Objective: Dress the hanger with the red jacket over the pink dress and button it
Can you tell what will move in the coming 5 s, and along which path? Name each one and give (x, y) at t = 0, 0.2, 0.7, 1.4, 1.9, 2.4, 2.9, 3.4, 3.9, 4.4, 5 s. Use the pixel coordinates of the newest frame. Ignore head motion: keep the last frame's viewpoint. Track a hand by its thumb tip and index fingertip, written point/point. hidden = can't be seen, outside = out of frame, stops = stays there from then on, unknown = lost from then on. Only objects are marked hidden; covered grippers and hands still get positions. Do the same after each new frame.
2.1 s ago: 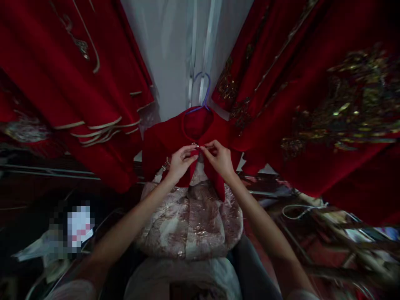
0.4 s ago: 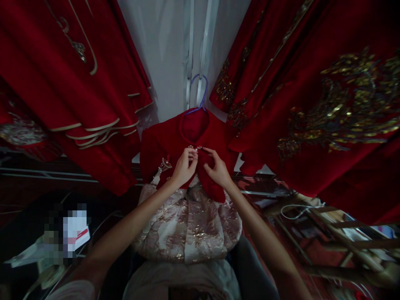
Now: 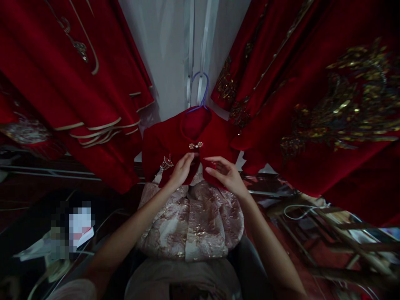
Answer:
right hand: (208, 170)/(206, 161) (197, 177)/(194, 171) (176, 164)/(176, 158) (175, 157)/(172, 156) (186, 169)/(183, 164) (193, 182)/(196, 179) (178, 185)/(182, 183) (177, 178)/(179, 178) (176, 178)/(178, 179) (180, 180)/(179, 179) (179, 187)/(178, 181)

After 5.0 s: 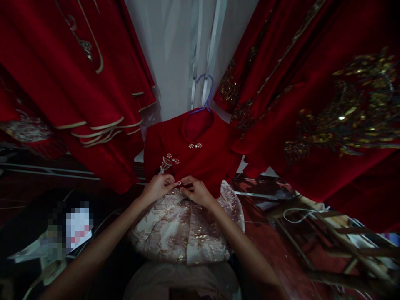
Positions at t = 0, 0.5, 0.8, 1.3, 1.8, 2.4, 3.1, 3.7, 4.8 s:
left hand: (178, 184)/(176, 186) (175, 184)/(175, 184) (175, 184)/(176, 184) (174, 183)/(177, 184) (178, 183)/(175, 184) (173, 180)/(173, 176) (177, 183)/(176, 183) (177, 184)/(176, 183) (185, 187)/(183, 187)
right hand: (182, 189)/(180, 182) (182, 189)/(181, 182) (181, 191)/(177, 184) (181, 190)/(178, 184) (181, 190)/(178, 183) (193, 174)/(190, 171) (182, 186)/(180, 181) (182, 186)/(179, 182) (184, 191)/(185, 184)

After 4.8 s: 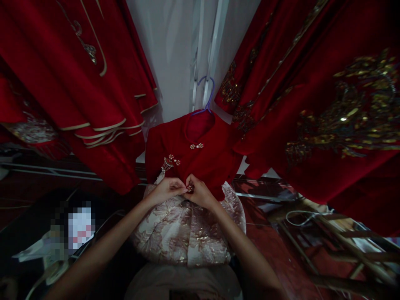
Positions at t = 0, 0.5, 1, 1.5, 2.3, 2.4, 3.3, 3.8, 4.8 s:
red jacket with gold clasps: (193, 155) (198, 155) (198, 155) (197, 155) (201, 160) (202, 160) (201, 136) (198, 146) (169, 163)
pink brocade dress: (189, 227) (189, 227) (189, 227) (189, 227) (189, 227) (189, 227) (189, 227) (193, 206) (192, 207)
left hand: (186, 188)/(185, 188) (190, 154)/(192, 156) (179, 162)/(180, 161) (194, 157)/(195, 156) (207, 149)/(206, 148) (205, 148)/(203, 145) (167, 137)/(162, 130) (161, 130)/(159, 131) (157, 151)/(159, 153)
right hand: (186, 192)/(187, 185) (205, 178)/(210, 175) (206, 179)/(210, 175) (204, 191)/(208, 187) (211, 166)/(210, 158) (209, 151)/(207, 142) (232, 131)/(239, 134) (241, 138)/(241, 148) (247, 156)/(244, 157)

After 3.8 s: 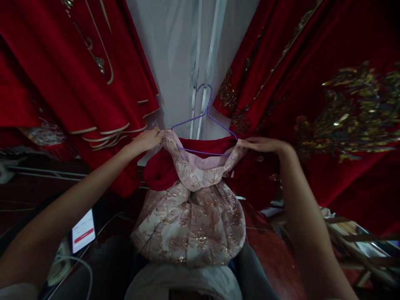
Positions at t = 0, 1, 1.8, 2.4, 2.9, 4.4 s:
red jacket with gold clasps: (197, 148) (169, 163) stops
left hand: (162, 133)/(160, 135) (158, 153)/(160, 155) (191, 164)/(192, 167) (192, 166)/(192, 170) (190, 164)/(191, 168) (156, 140)/(158, 141)
right hand: (238, 140)/(238, 150) (244, 158)/(242, 159) (264, 154)/(261, 155) (252, 141)/(249, 141) (260, 149)/(258, 149) (235, 131)/(234, 134)

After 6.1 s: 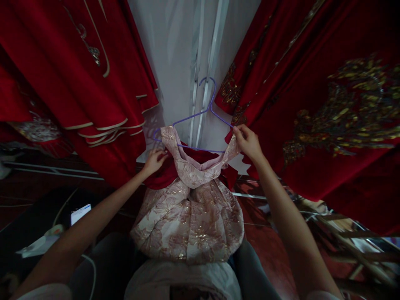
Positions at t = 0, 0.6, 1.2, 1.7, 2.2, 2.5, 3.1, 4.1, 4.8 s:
red jacket with gold clasps: (165, 171) (181, 143) (179, 146) (184, 146) (191, 144) (198, 146) (196, 156) (198, 159) (196, 160)
pink brocade dress: (191, 203) (191, 205) (192, 228) stops
left hand: (169, 158)/(167, 154) (173, 122)/(175, 124) (190, 166)/(190, 166) (193, 131)/(185, 116) (185, 130)/(183, 119) (187, 134)/(183, 121) (190, 133)/(183, 121) (192, 154)/(191, 148) (195, 158)/(200, 147)
right hand: (235, 128)/(233, 134) (230, 133)/(232, 141) (215, 122)/(214, 137) (216, 123)/(219, 117) (263, 128)/(263, 123) (265, 151)/(258, 146) (203, 163)/(202, 155) (203, 160)/(206, 154) (202, 158)/(205, 153)

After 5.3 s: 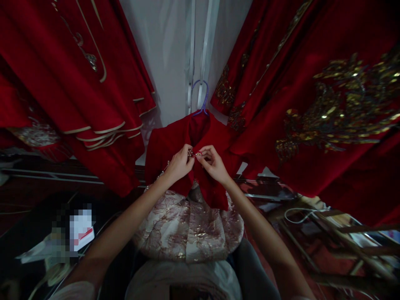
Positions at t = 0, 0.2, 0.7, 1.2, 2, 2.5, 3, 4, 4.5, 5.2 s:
left hand: (192, 157)/(194, 150) (192, 156)/(194, 150) (190, 155)/(192, 153) (195, 152)/(197, 148) (186, 155)/(193, 152) (191, 153)/(194, 150) (195, 155)/(196, 149) (193, 153)/(195, 152) (192, 159)/(193, 156) (180, 164)/(177, 162)
right hand: (198, 157)/(201, 153) (198, 158)/(201, 153) (198, 158)/(201, 154) (199, 158)/(201, 154) (202, 157)/(203, 153) (200, 155)/(202, 152) (199, 151)/(200, 149) (196, 153)/(200, 149) (199, 169)/(207, 161) (191, 180)/(197, 174)

